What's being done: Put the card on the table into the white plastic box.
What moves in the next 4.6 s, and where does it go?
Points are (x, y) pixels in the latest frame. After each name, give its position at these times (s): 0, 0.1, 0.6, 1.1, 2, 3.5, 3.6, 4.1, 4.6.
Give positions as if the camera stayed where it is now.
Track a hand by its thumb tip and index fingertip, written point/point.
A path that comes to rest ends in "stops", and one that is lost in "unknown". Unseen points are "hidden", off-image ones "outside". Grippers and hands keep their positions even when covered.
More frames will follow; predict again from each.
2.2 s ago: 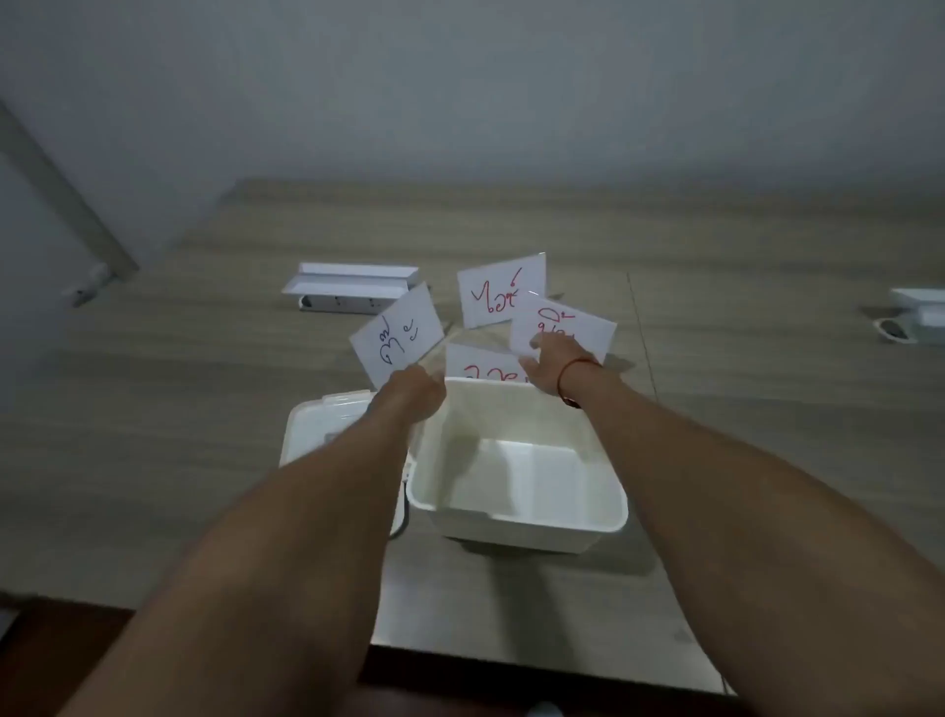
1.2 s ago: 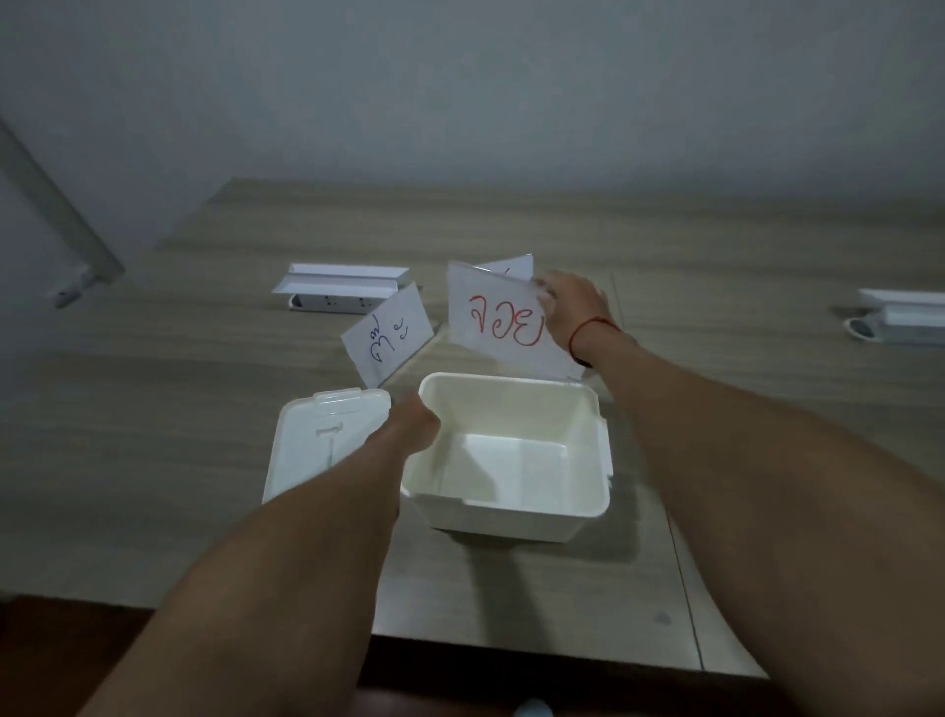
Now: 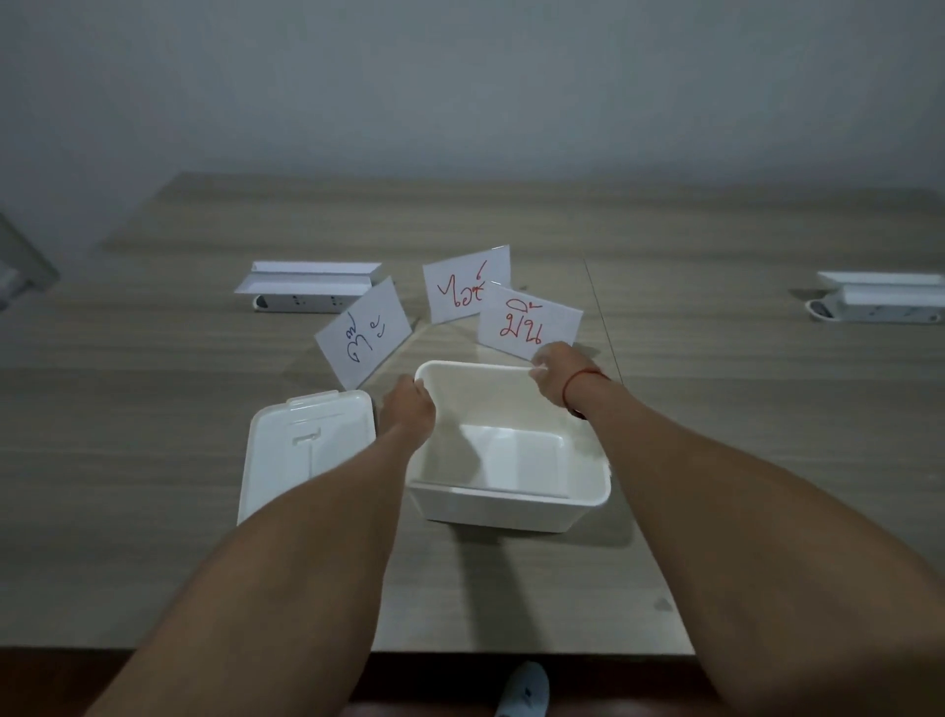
white plastic box: (508, 446) (505, 423) (502, 366) (504, 364) (491, 371) (461, 345) (459, 347) (456, 348) (460, 339)
white card with red มิ้น writing: (529, 324) (529, 324) (529, 324) (506, 275) (474, 399) hidden hidden hidden hidden
white card with blue writing: (363, 333) (363, 333) (363, 333) (363, 333) (363, 333) (399, 233) (426, 244) (474, 371) hidden
left hand: (416, 380)/(412, 394) (414, 364)/(412, 378) (416, 323)/(417, 340) (420, 327)/(414, 330) (410, 337)/(406, 347) (377, 204)/(378, 215) (403, 210)/(407, 217) (463, 363)/(450, 377) (396, 290)/(400, 293)
right hand: (534, 371)/(538, 368) (537, 351)/(542, 344) (540, 304)/(545, 304) (536, 267)/(523, 250) (475, 383)/(497, 400) (524, 325)/(536, 302) (530, 335)/(544, 319) (551, 347)/(550, 344) (506, 289)/(510, 287)

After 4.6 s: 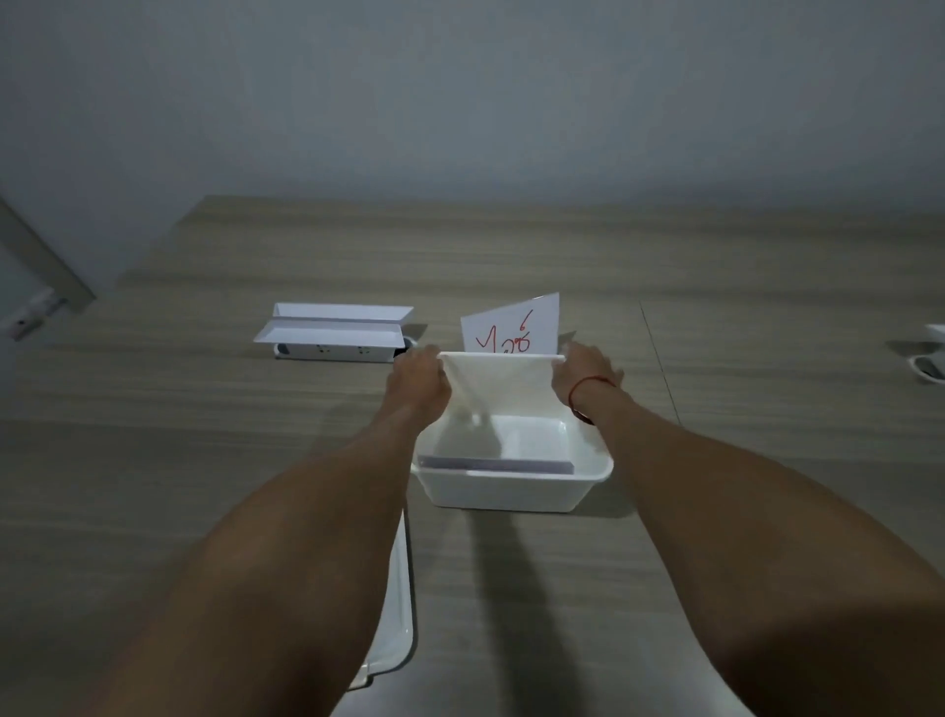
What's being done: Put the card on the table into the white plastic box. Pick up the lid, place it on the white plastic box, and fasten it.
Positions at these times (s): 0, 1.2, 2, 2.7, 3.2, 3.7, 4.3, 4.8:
white plastic box: (509, 432) (513, 419) (509, 455) (500, 453) stops
white plastic lid with handle: (391, 614) (391, 614) (391, 614) (391, 614) (296, 606) (227, 577) outside (327, 361)
white card with red ไอซ์ writing: (511, 330) (508, 327) (520, 422) hidden hidden hidden hidden hidden
left hand: (433, 360)/(436, 359) (418, 344)/(418, 366) (417, 416)/(408, 420) (327, 425)/(322, 440) (261, 549)/(247, 565) (233, 531)/(219, 552) (56, 335)/(116, 300) (236, 353)/(256, 328)
right hand: (562, 360)/(566, 354) (521, 313)/(504, 307) (527, 365)/(515, 364) (403, 378)/(408, 382) (350, 520)/(380, 507) (300, 474)/(350, 473) (170, 256)/(229, 243) (432, 295)/(458, 308)

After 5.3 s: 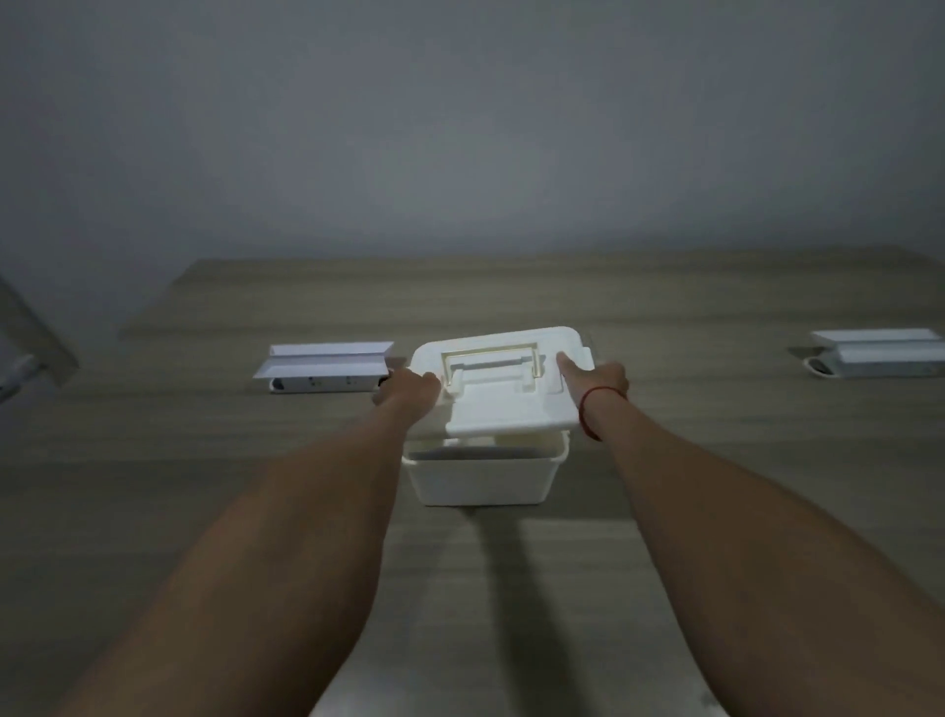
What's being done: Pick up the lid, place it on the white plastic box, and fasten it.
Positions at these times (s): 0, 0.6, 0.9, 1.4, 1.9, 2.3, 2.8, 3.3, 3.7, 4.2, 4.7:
white plastic box: (486, 461) (486, 461) (483, 458) (483, 458) (481, 459) (484, 458) (482, 445) (482, 443) (481, 448) (472, 407) (470, 408)
white plastic lid with handle: (498, 381) (483, 405) (481, 405) (480, 408) (478, 408) (482, 408) (482, 394) (482, 394) (481, 398) (471, 360) (469, 358)
left hand: (423, 375)/(407, 385) (413, 407)/(394, 417) (413, 405)/(396, 412) (411, 406)/(396, 417) (412, 401)/(377, 419) (415, 398)/(403, 408) (409, 387)/(401, 386) (416, 373)/(401, 387) (449, 402)/(400, 392) (441, 365)/(395, 359) (447, 385)/(421, 367)
right hand: (559, 353)/(593, 372) (550, 387)/(564, 402) (551, 393)/(564, 404) (547, 396)/(563, 407) (537, 389)/(562, 423) (541, 390)/(565, 414) (548, 383)/(564, 398) (548, 378)/(560, 392) (527, 397)/(569, 392) (512, 361)/(542, 359) (493, 379)/(517, 368)

